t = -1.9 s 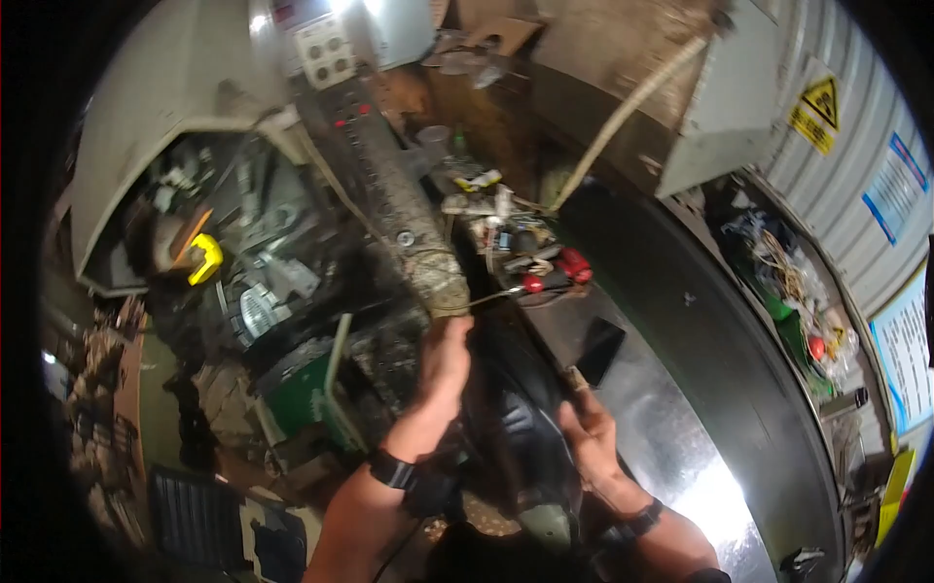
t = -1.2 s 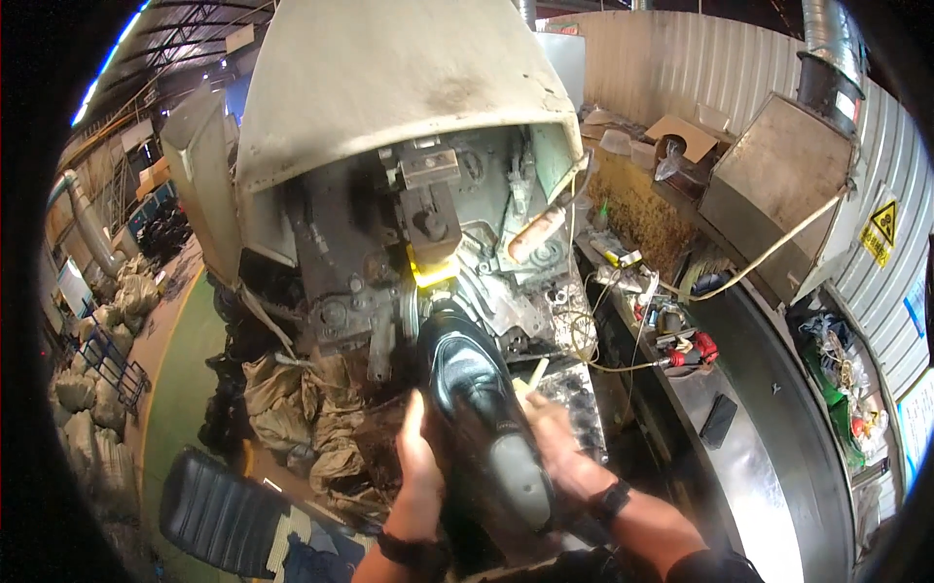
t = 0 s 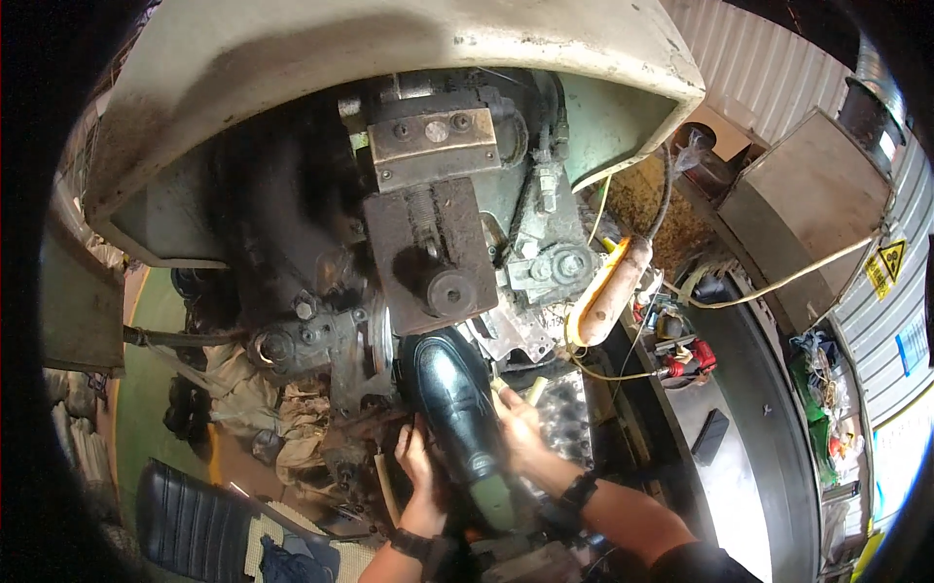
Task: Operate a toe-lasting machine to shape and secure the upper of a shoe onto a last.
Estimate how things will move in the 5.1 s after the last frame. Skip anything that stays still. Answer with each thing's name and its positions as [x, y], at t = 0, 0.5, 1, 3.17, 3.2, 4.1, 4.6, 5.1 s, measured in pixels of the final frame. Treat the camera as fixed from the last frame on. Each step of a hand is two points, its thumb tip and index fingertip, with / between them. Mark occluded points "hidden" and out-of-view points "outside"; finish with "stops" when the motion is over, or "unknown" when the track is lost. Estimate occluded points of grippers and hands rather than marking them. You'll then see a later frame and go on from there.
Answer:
black leather shoe on green last: [455, 423] [461, 425] [460, 414] [465, 413] [467, 416] [465, 404] [457, 414] [456, 414]
left hand: [416, 417]/[429, 421] [414, 416]/[432, 409] [414, 421]/[431, 421] [440, 468]/[432, 450] [441, 466]/[431, 450] [459, 488]/[443, 489] [414, 410]/[458, 398] [415, 402]/[453, 390]
right hand: [491, 392]/[486, 382] [494, 394]/[487, 385] [500, 399]/[501, 384] [504, 394]/[481, 391] [505, 394]/[480, 392] [502, 390]/[482, 390] [500, 396]/[468, 400] [499, 398]/[484, 395]

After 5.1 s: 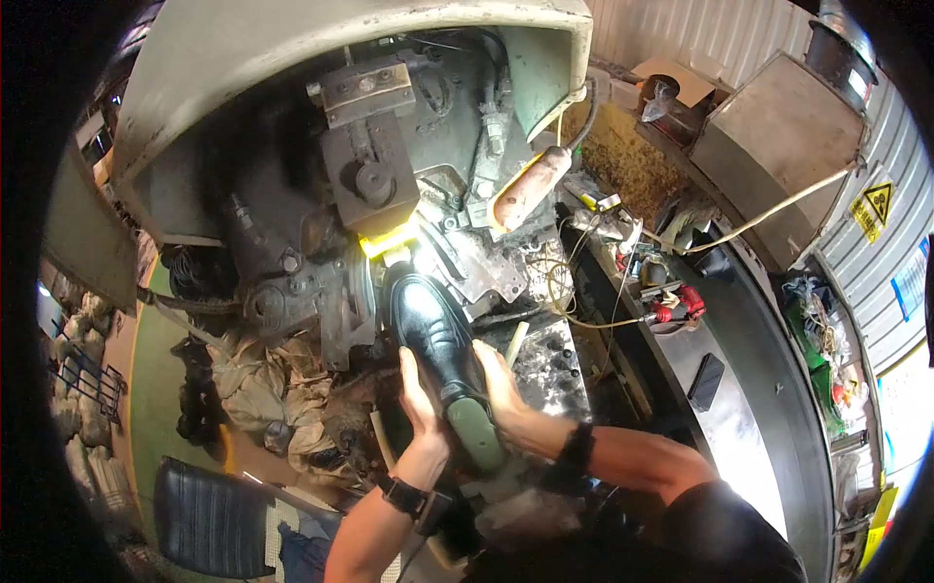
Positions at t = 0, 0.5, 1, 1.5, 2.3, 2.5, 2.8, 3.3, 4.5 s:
black leather shoe on green last: [441, 361] [442, 361] [447, 358] [451, 361] [450, 359] [457, 358] [457, 374] [469, 381] [455, 376]
left hand: [400, 351]/[437, 339] [398, 366]/[433, 349] [406, 372]/[423, 353] [497, 412]/[416, 381] [501, 398]/[422, 377] [507, 393]/[425, 372] [499, 406]/[417, 383] [431, 420]/[412, 386] [362, 410]/[368, 405]
right hand: [480, 342]/[469, 344] [491, 348]/[468, 349] [490, 346]/[479, 349] [526, 402]/[521, 385] [537, 402]/[531, 390] [539, 398]/[534, 387] [530, 402]/[526, 394] [529, 404]/[528, 398] [453, 461]/[501, 371]

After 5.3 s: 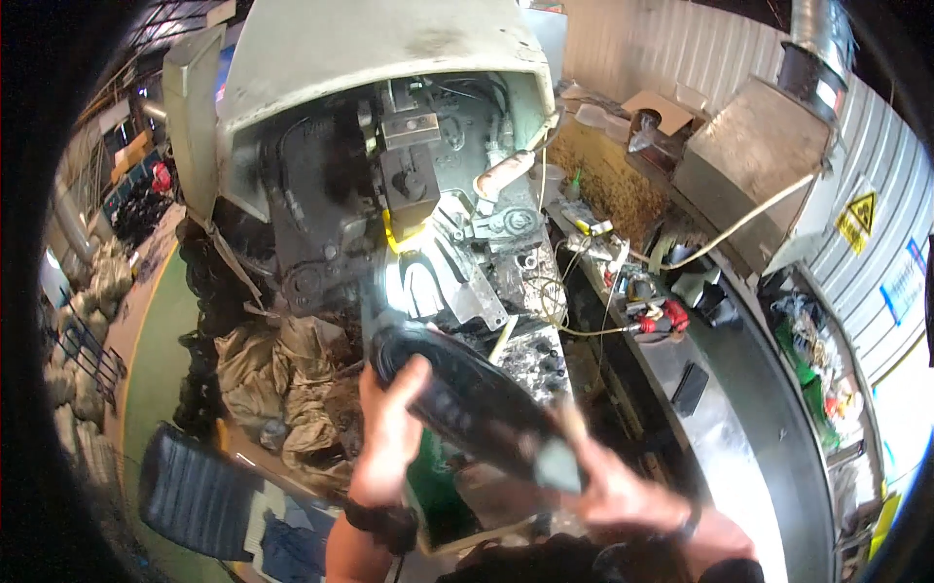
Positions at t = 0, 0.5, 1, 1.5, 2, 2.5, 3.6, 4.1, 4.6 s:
black leather shoe on green last: [474, 405] [638, 450] [776, 489] [814, 542] stops
black leather shoe upper: [717, 305] [717, 305] [717, 305] [717, 305] [722, 324] [737, 446] [740, 484] [715, 463] [700, 475]
green shoe last with white insole: [693, 286] [693, 286] [693, 286] [693, 286] [693, 286] [699, 294] [762, 463] [735, 476] [723, 493]
left hand: [412, 363]/[412, 333] [645, 401]/[639, 369] [690, 457]/[688, 449] [696, 378]/[694, 371] [733, 346]/[730, 344] [680, 318]/[677, 284] [756, 423]/[749, 442] [735, 415]/[726, 416] [726, 451]/[716, 430]
right hand: [550, 491]/[560, 398] [655, 549]/[701, 486] [808, 511]/[808, 512] [694, 486]/[712, 462] [753, 451]/[765, 450] [748, 469]/[746, 482] [748, 528]/[753, 530] [709, 496]/[754, 501] [689, 523]/[724, 507]

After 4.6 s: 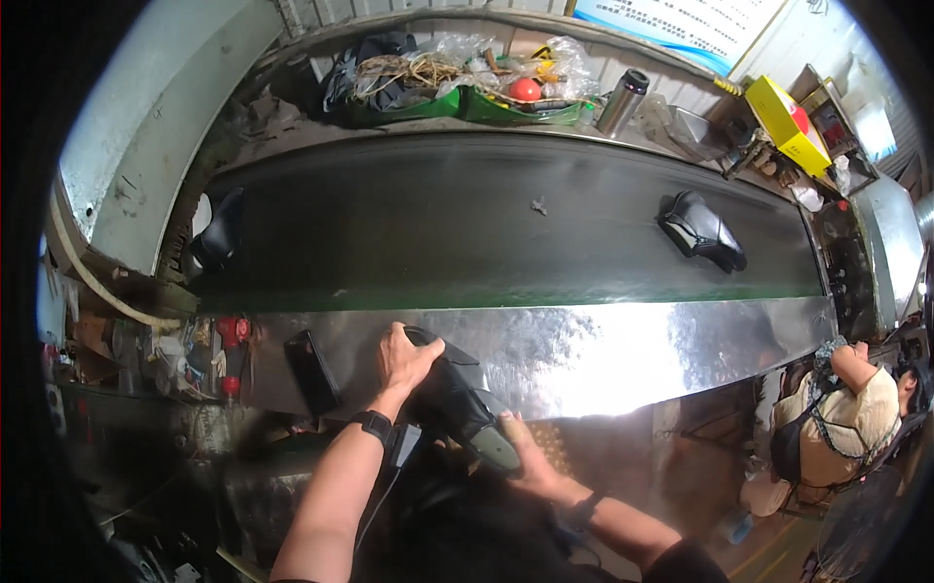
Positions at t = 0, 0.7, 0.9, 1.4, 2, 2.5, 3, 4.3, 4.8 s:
black leather shoe upper: [450, 391] [379, 464] [317, 538] outside outside outside outside outside outside
green shoe last with white insole: [476, 429] [420, 539] outside outside outside outside outside outside outside
left hand: [438, 344]/[404, 333] [312, 419]/[300, 419] [236, 509]/[233, 506] outside outside outside outside outside outside
right hand: [493, 468]/[505, 417] [398, 448]/[398, 409] [329, 516]/[308, 478] outside outside outside/[222, 580] outside/[223, 578] [237, 558]/[233, 525] outside/[229, 571]

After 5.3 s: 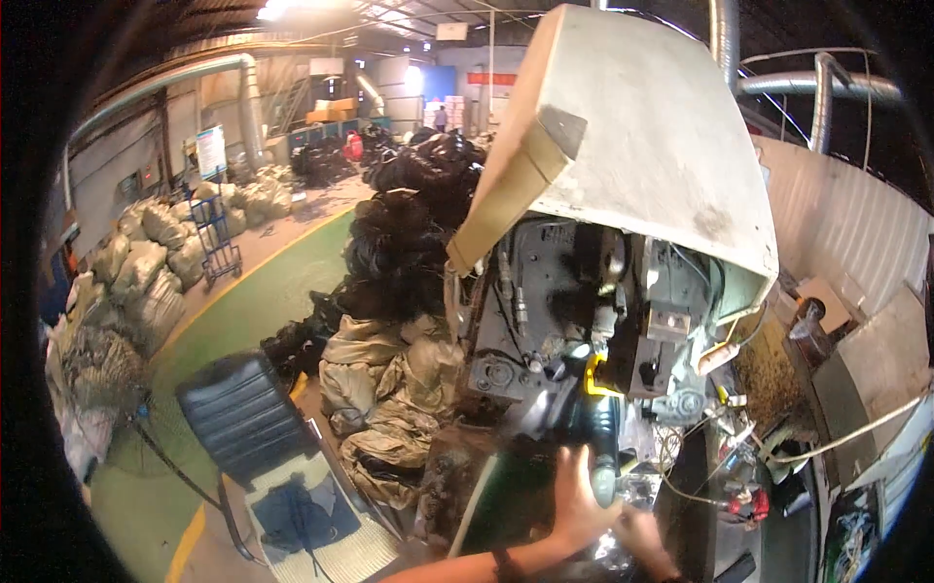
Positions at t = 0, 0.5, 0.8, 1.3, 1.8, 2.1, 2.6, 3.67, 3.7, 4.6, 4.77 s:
black leather shoe upper: [595, 430] [603, 439] [603, 436] [600, 437] [598, 452] [598, 452] [598, 452] [594, 469] [592, 478] hidden hidden
green shoe last with white insole: [603, 474] [606, 473] [605, 471] [605, 472] [602, 494] [602, 494] [602, 494] [628, 491] [629, 502] hidden hidden
left hand: [622, 498]/[580, 449] [616, 492]/[584, 447] [616, 490]/[583, 443] [617, 492]/[585, 447] [673, 582]/[675, 527] [536, 560]/[543, 541] [534, 580]/[529, 551] [526, 459]/[516, 433] [534, 448]/[523, 423] outside outside
right hand: [609, 519]/[614, 506] [620, 513]/[625, 502] [620, 513]/[621, 501] [621, 516]/[622, 505] [697, 499]/[657, 475] [658, 502]/[658, 483] [571, 513]/[521, 497] [600, 527]/[647, 486] [609, 538]/[652, 492] unknown

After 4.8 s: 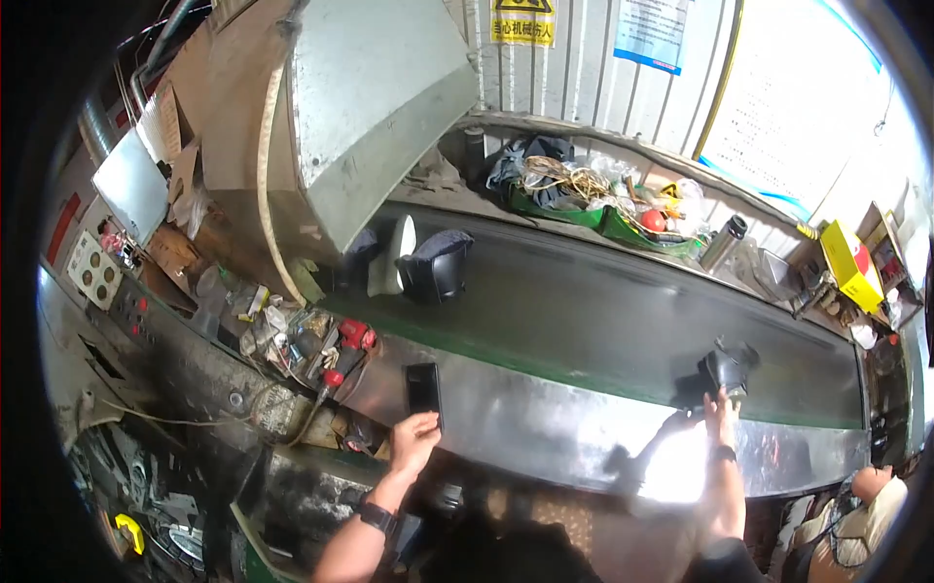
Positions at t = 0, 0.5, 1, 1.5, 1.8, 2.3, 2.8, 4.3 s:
black leather shoe upper: [436, 267] [428, 269] [547, 428] [586, 414] [594, 447] [536, 427] [539, 446] outside
green shoe last with white insole: [393, 257] [393, 257] [384, 262] [515, 403] [536, 422] [543, 462] [550, 486] outside
left hand: [431, 434]/[426, 417] [470, 313]/[463, 311] [392, 315]/[369, 277] [526, 479]/[543, 472] [524, 409]/[533, 419] [503, 366]/[495, 375] [530, 416]/[493, 399] outside
right hand: [698, 393]/[709, 385] [576, 455]/[587, 435] [599, 479]/[601, 468] [648, 450]/[629, 449] [628, 481]/[630, 472] [526, 505]/[582, 461] [540, 532]/[563, 487] [261, 580]/[262, 572]

